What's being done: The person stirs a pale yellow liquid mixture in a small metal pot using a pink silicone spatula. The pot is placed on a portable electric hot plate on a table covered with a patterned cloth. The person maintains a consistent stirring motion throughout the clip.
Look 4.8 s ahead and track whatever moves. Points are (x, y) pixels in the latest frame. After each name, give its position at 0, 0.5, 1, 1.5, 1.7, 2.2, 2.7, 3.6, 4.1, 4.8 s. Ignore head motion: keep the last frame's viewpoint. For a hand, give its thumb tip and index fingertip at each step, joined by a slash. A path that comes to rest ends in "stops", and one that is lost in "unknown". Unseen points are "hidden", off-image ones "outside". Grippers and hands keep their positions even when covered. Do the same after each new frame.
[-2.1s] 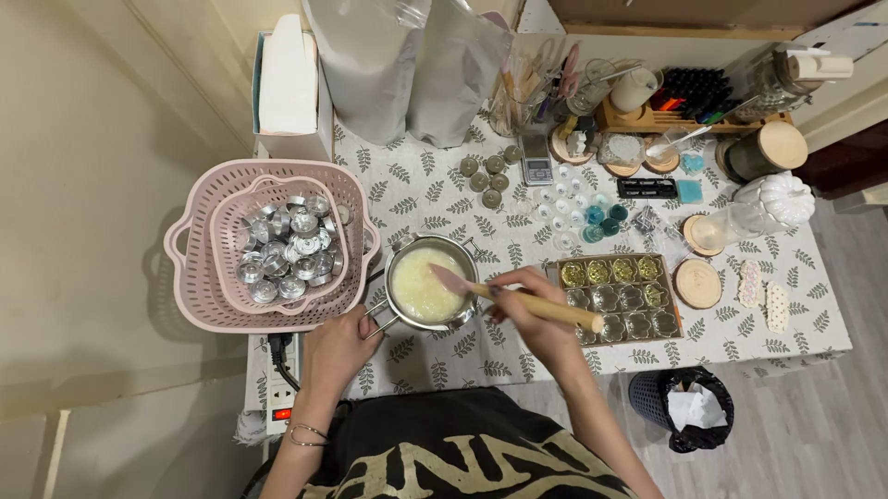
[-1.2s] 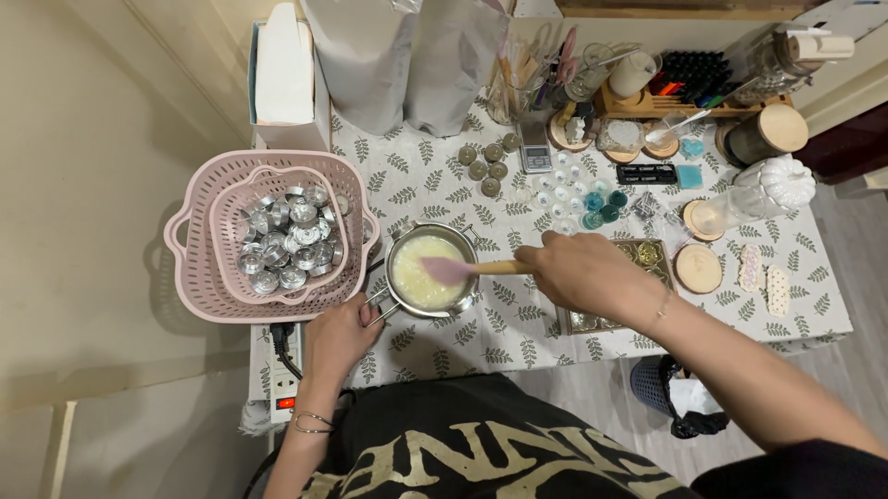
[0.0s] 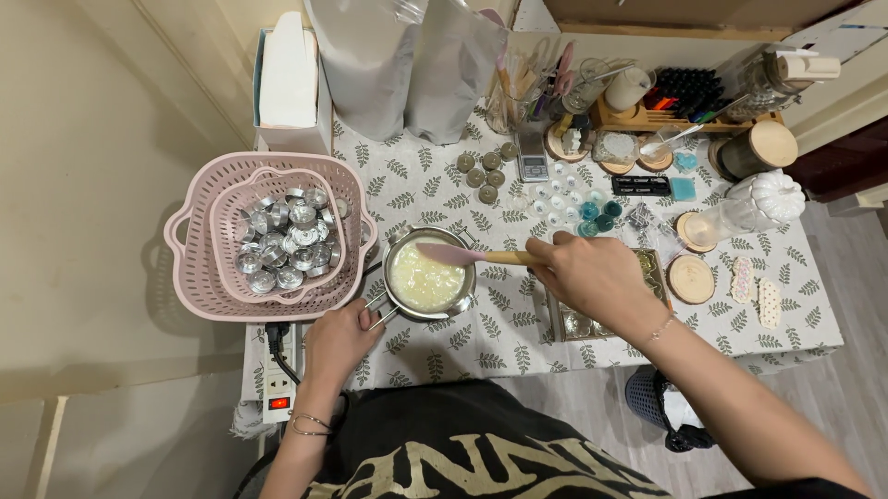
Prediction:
pink silicone spatula with wooden handle: (505, 258) (504, 262) (502, 283) (495, 264) (485, 271) (500, 293) (502, 276) (495, 273) (516, 267) (544, 273)
right hand: (531, 267)/(538, 256) (531, 274)/(543, 264) (543, 290)/(534, 276) (528, 280)/(518, 262) (521, 277)/(503, 265) (544, 292)/(521, 284) (545, 288)/(535, 274) (482, 275)/(475, 264) (508, 266)/(505, 262) (549, 265)/(546, 262)

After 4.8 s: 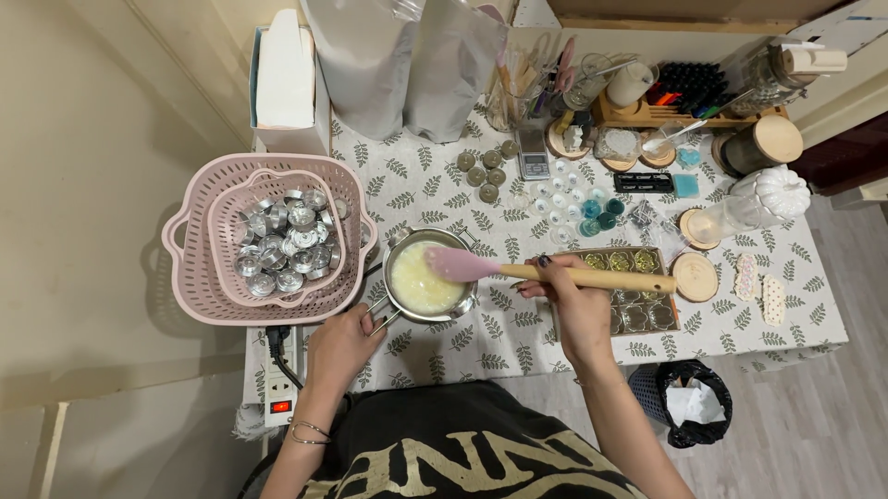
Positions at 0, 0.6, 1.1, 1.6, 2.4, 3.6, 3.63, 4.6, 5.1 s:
pink silicone spatula with wooden handle: (544, 273) (521, 279) (520, 276) (491, 280) (487, 285) (478, 290) stops
right hand: (548, 265)/(545, 263) (516, 268)/(511, 271) (505, 267)/(503, 270) (476, 287)/(470, 280) (467, 291)/(470, 292) (460, 295)/(457, 286) (461, 297)/(458, 289) (455, 290)/(455, 291) (455, 292)/(456, 288)

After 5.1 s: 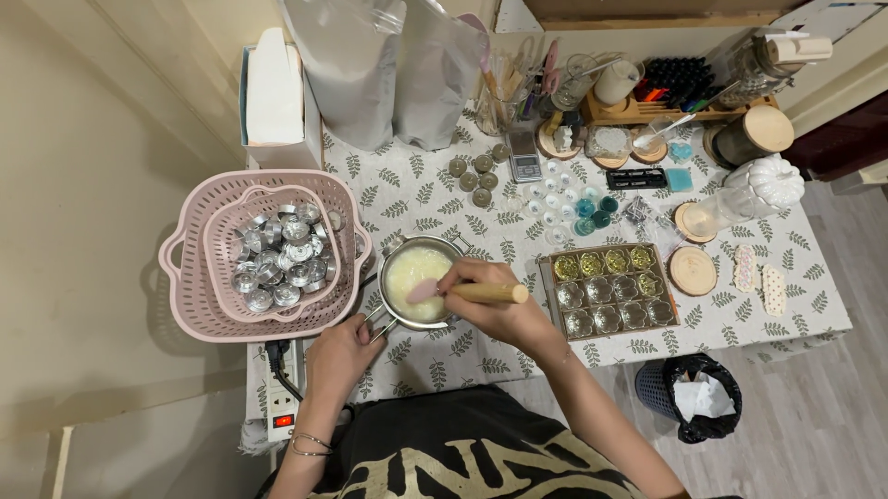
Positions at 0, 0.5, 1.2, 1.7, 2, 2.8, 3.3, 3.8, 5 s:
pink silicone spatula with wooden handle: (466, 291) (474, 291) (476, 288) (476, 279) (465, 286) (466, 267) (471, 258) (455, 276) (447, 266)
right hand: (446, 299)/(447, 295) (452, 303)/(452, 297) (458, 295)/(459, 291) (457, 288)/(463, 287) (447, 292)/(449, 292) (448, 269)/(452, 268) (450, 259)/(456, 260) (441, 288)/(442, 283) (431, 273)/(432, 267)

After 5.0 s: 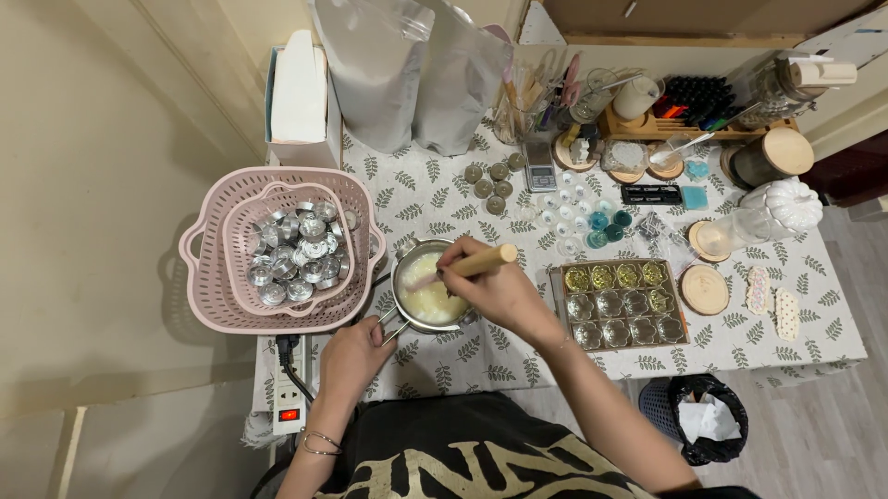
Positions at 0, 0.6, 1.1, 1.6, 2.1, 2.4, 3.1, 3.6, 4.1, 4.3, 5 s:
pink silicone spatula with wooden handle: (461, 269) (506, 256) (465, 260) (510, 265) (461, 270) (459, 233) (491, 251) (502, 268) (511, 268) (484, 279) (486, 286)
right hand: (445, 275)/(446, 270) (488, 259)/(490, 257) (449, 264)/(451, 257) (494, 280)/(485, 260) (445, 276)/(443, 275) (448, 252)/(449, 237) (475, 254)/(477, 250) (482, 282)/(484, 271) (495, 275)/(489, 269) (468, 287)/(459, 279) (471, 294)/(463, 293)

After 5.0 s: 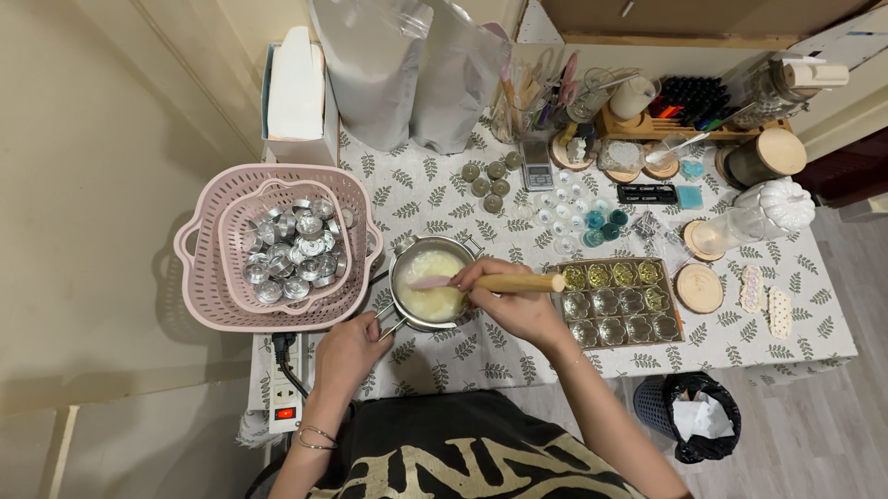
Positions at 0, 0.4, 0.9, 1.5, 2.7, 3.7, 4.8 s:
pink silicone spatula with wooden handle: (486, 283) (513, 269) (481, 280) (504, 281) (494, 279) (516, 278) (512, 267)
right hand: (471, 291)/(463, 290) (497, 273)/(489, 271) (470, 291)/(460, 288) (486, 281)/(481, 279) (479, 278)/(475, 273) (499, 275)/(492, 273) (499, 272)/(495, 267)

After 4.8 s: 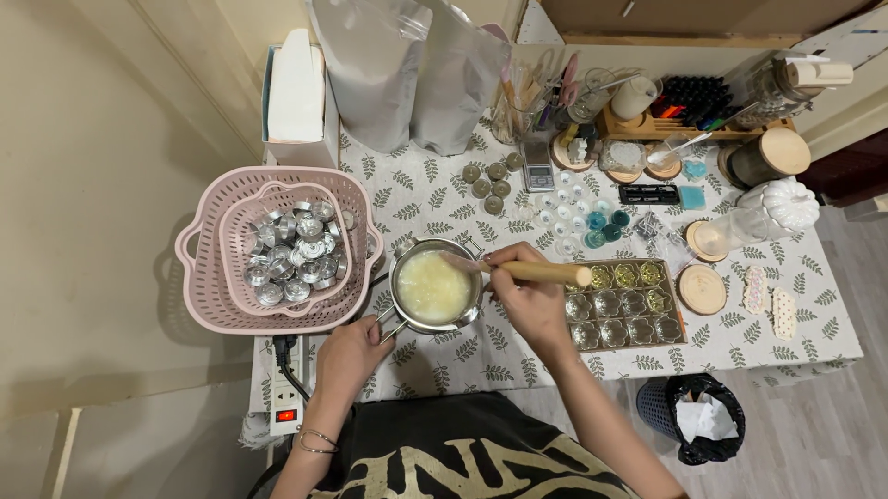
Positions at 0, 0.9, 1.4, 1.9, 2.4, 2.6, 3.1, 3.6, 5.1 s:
pink silicone spatula with wooden handle: (512, 269) (527, 269) (515, 286) (512, 306) (509, 303) (509, 306) (494, 300) (509, 309) (486, 306)
right hand: (499, 274)/(495, 269) (514, 271)/(506, 267) (501, 281)/(491, 284) (498, 299)/(489, 305) (498, 298)/(484, 302) (497, 299)/(484, 304) (480, 300)/(473, 300) (497, 308)/(482, 314) (472, 307)/(465, 307)

